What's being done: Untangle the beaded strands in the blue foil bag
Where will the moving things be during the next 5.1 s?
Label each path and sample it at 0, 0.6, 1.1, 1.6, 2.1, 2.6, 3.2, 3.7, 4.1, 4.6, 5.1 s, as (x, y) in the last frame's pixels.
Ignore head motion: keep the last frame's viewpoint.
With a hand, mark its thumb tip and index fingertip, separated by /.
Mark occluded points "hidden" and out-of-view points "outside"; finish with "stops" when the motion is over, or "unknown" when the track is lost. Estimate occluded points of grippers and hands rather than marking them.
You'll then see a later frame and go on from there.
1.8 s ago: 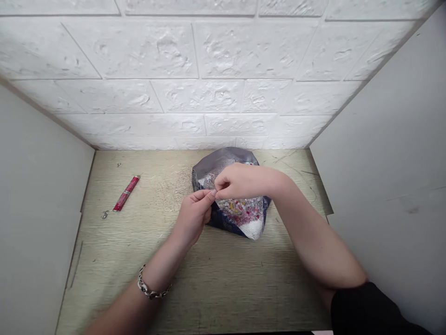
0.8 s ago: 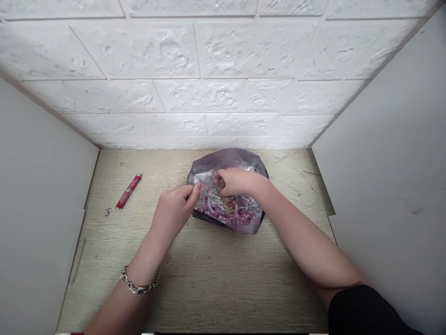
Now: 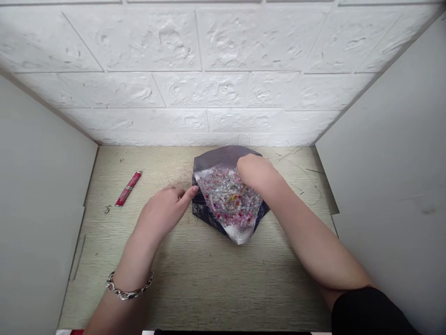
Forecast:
yellow and pink beaded strand: (232, 200) (233, 200) (233, 194) (232, 172) (236, 181) (225, 180) (222, 190) (219, 194) (218, 184) (235, 187) (229, 201)
left hand: (198, 189)/(188, 206) (180, 188)/(186, 196) (128, 165)/(131, 182) (185, 182)/(195, 172) (229, 208)/(233, 208) (204, 186)/(209, 189) (212, 196)/(217, 177) (190, 178)/(193, 195) (198, 180)/(199, 192) (215, 193)/(212, 187) (218, 197)/(222, 202)
right hand: (244, 175)/(240, 175) (220, 186)/(208, 192) (229, 170)/(231, 177) (254, 96)/(236, 113) unknown

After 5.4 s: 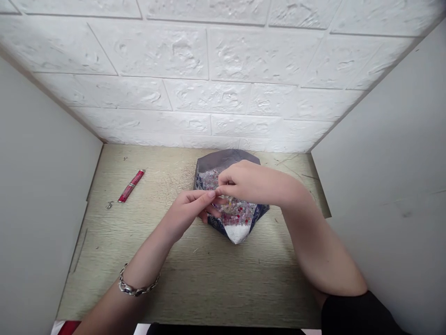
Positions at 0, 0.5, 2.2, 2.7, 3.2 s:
left hand: (219, 193)/(226, 200) (214, 189)/(218, 191) (218, 201)/(218, 209) (222, 199)/(224, 208) (219, 196)/(223, 204)

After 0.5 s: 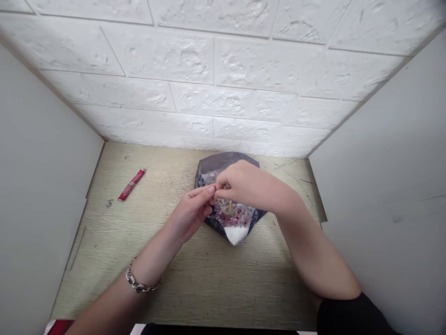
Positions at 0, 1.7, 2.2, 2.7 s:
left hand: (216, 189)/(219, 191) (219, 201)/(219, 209) (223, 200)/(224, 209) (220, 196)/(224, 204)

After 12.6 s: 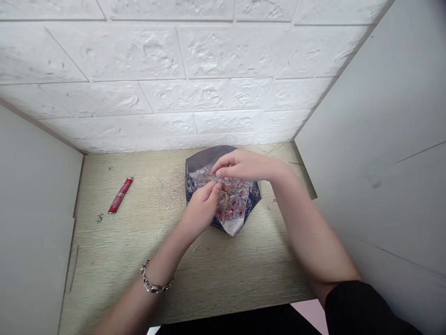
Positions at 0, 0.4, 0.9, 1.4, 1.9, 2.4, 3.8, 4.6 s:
yellow and pink beaded strand: (226, 200) (223, 204) (223, 203) (220, 203) (216, 198) (222, 201) (220, 201) (220, 206)
left hand: (223, 183)/(228, 194) (217, 185)/(220, 200) (216, 185)/(221, 193) (215, 183)/(213, 200) (239, 220)/(237, 233) (246, 218)/(248, 230) (215, 187)/(219, 195) (210, 182)/(220, 184)
right hand: (220, 175)/(213, 178) (214, 177)/(214, 187) (221, 184)/(217, 190) (219, 185)/(217, 193) (222, 175)/(215, 178) (229, 184)/(226, 190) (211, 174)/(210, 176) (212, 184)/(209, 181)

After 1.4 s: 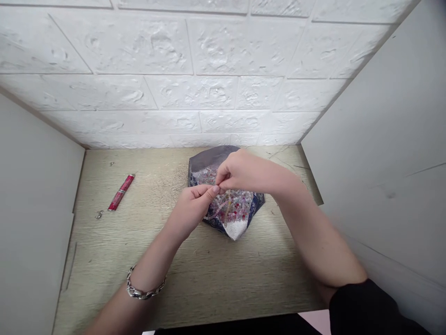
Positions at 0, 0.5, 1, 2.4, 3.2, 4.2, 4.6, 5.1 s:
left hand: (220, 185)/(217, 202) (244, 224)/(241, 238) (251, 223)/(252, 235) (220, 189)/(223, 197) (215, 183)/(224, 186) (213, 183)/(221, 183) stops
right hand: (223, 187)/(221, 195) (226, 175)/(218, 178) (233, 186)/(230, 192) (216, 175)/(214, 176) (217, 186)/(214, 182) (213, 184)/(211, 181) (213, 186)/(210, 183) (213, 187)/(208, 185)

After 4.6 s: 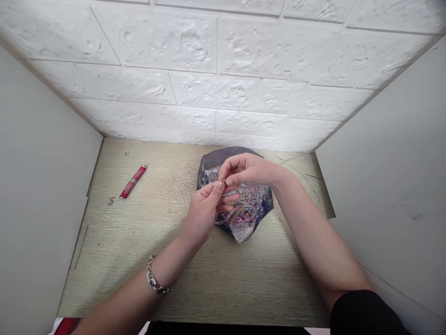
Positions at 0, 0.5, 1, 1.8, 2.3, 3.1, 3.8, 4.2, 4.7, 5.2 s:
left hand: (226, 181)/(233, 184) (224, 180)/(231, 184) (222, 179)/(230, 185) (211, 176)/(229, 187) (214, 177)/(216, 184) (210, 178)/(209, 185) (203, 175)/(202, 181) stops
right hand: (226, 185)/(223, 181) (226, 186)/(221, 184) (226, 184)/(220, 184) (229, 176)/(228, 179) (244, 172)/(235, 177) (256, 171)/(243, 170) (231, 176)/(213, 177) (239, 177)/(234, 183) (233, 179)/(228, 186) (231, 180)/(221, 184)

